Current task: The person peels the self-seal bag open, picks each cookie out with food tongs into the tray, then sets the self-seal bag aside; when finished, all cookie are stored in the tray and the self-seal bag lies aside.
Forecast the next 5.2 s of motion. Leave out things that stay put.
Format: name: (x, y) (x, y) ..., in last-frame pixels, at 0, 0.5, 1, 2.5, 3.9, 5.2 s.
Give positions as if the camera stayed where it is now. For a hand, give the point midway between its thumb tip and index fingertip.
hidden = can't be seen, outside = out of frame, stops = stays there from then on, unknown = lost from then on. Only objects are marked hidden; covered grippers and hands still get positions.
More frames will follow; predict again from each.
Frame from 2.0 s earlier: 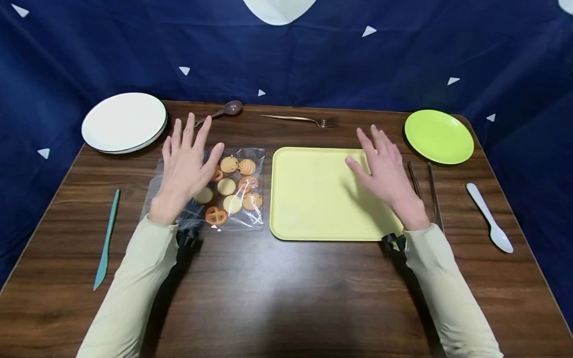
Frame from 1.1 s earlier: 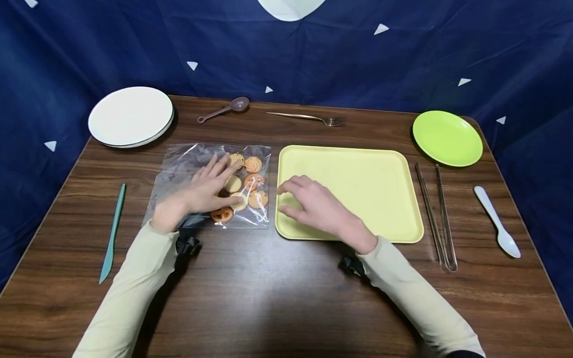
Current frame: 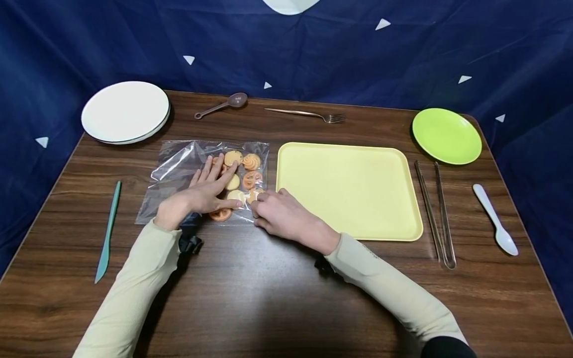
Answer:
right hand: (249, 223) (252, 218) (257, 216) (253, 213) (247, 203) (250, 211)

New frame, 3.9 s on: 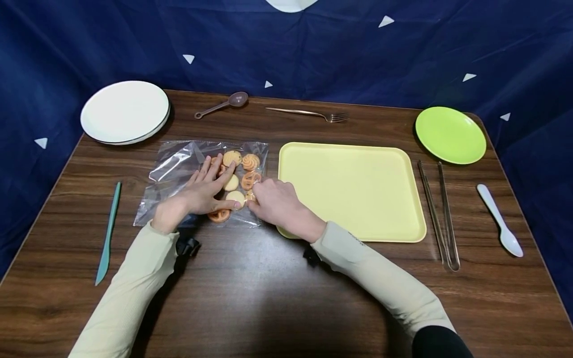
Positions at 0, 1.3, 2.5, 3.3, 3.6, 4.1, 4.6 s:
right hand: (248, 204) (251, 213) (246, 199) (269, 191) (262, 191) (251, 178) (262, 173)

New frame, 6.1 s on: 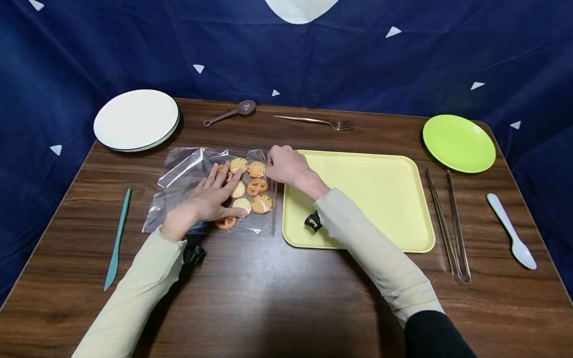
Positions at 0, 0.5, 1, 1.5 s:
right hand: (268, 168) (283, 168) (280, 171) (289, 164)

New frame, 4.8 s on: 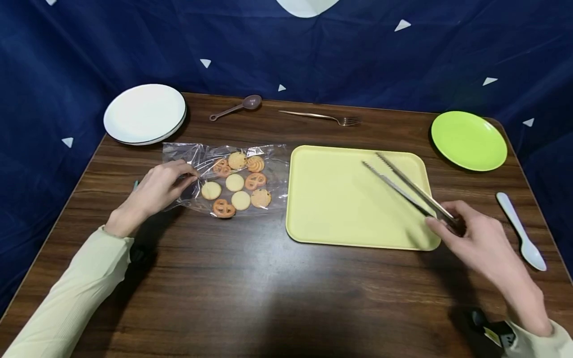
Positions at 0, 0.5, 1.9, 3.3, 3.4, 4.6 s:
metal food tongs: (415, 193) (333, 197) (309, 197) (377, 186) (374, 184) (302, 186)
round chocolate chip cookie: (261, 198) (261, 198) (263, 194) (327, 172) stops
left hand: (187, 179) (186, 177) (183, 175) (176, 172) stops
right hand: (428, 217) (345, 205) (324, 205) (389, 196) (385, 194) (318, 190)

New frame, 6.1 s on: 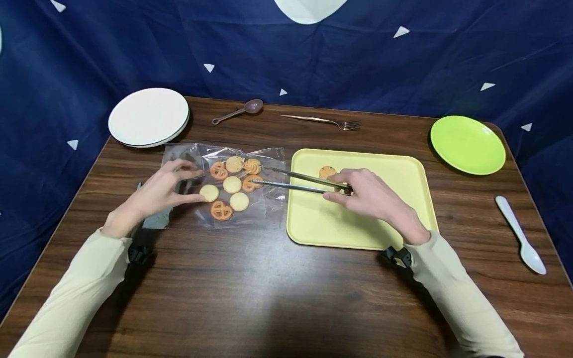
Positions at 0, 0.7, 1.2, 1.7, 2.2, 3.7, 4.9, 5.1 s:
metal food tongs: (302, 182) (300, 187) (292, 185) (290, 186) (313, 183) (360, 189) (286, 175) (291, 177)
pretzel-shaped cookie: (252, 183) (252, 183) (252, 183) (253, 184) (270, 178) (360, 179) stops
left hand: (193, 186) (187, 185) (184, 181) stops
right hand: (318, 187) (315, 190) (309, 190) (308, 192) (329, 191) (376, 200) (299, 181) (306, 183)

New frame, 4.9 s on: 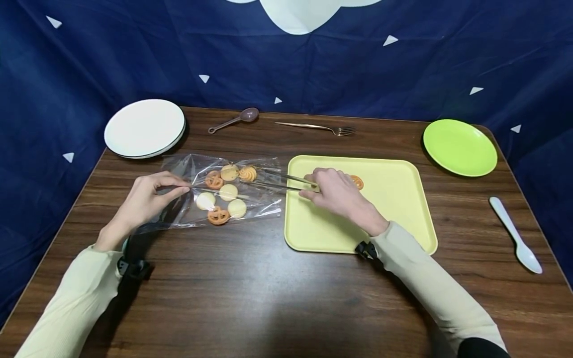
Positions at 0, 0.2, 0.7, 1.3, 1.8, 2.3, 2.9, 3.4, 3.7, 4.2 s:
metal food tongs: (282, 181) (287, 183) (344, 189) (421, 209) (428, 212) (342, 197) (278, 193) (265, 193) (267, 192) (306, 193)
swirl butter cookie: (248, 174) (252, 175) (302, 172) (382, 183) stops
pale round cookie: (228, 192) (228, 192) (228, 192) (228, 192) (228, 192) (228, 192) (228, 192) (228, 192) (230, 190) (263, 182)
right hand: (295, 187) (301, 189) (357, 200) (435, 225) (442, 233) (357, 208) (292, 196) (275, 200) (277, 200) (321, 201)

